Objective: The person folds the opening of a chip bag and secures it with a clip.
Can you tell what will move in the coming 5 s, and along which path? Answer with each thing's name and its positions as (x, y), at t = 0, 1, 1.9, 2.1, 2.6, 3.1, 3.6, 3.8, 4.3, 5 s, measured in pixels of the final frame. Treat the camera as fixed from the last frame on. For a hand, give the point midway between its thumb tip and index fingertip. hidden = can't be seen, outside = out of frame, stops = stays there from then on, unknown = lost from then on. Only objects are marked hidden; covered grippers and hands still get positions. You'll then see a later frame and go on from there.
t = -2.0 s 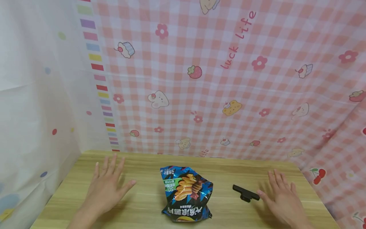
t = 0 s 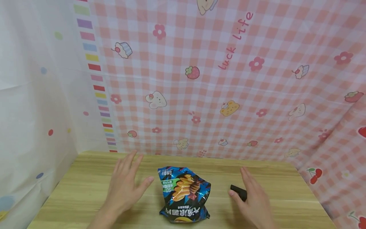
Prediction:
left hand: (149, 162) (165, 160) (182, 165) (186, 166) (188, 170) stops
right hand: (231, 175) (215, 175) (207, 177) (207, 178) (205, 183) stops

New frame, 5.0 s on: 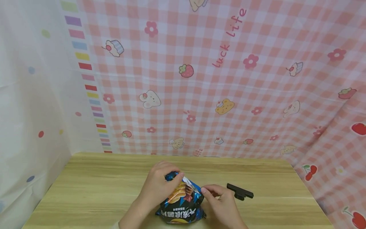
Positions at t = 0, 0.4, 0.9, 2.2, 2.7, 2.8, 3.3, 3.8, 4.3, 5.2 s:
black bag clip: (240, 192) (240, 192) (240, 192) (240, 192) (240, 192) (240, 192) (239, 192) (239, 192) (239, 189) (239, 182)
right hand: (200, 185) (197, 185) (198, 186) (219, 185) (228, 187) (229, 187) (231, 191) (232, 192) (233, 188) (236, 182)

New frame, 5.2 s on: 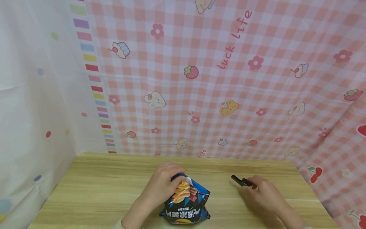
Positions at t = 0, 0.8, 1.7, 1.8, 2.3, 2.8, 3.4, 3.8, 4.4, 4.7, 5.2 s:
black bag clip: (244, 183) (236, 181) (223, 186) (222, 185) (215, 187) (212, 189) (209, 189) (207, 188) (202, 186) (199, 184) (196, 183)
right hand: (240, 183) (234, 180) (223, 182) (222, 182) (216, 184) (213, 186) (210, 185) (208, 184) (203, 182) (201, 181) (198, 180)

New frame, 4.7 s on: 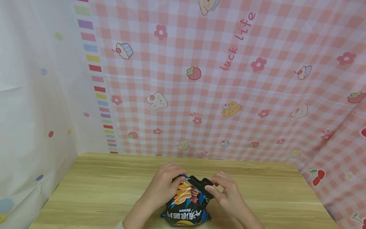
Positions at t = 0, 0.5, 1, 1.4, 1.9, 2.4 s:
black bag clip: (201, 186) (198, 184) (197, 183) stops
right hand: (202, 183) (199, 181) (199, 181) (198, 180) (198, 179) (199, 175)

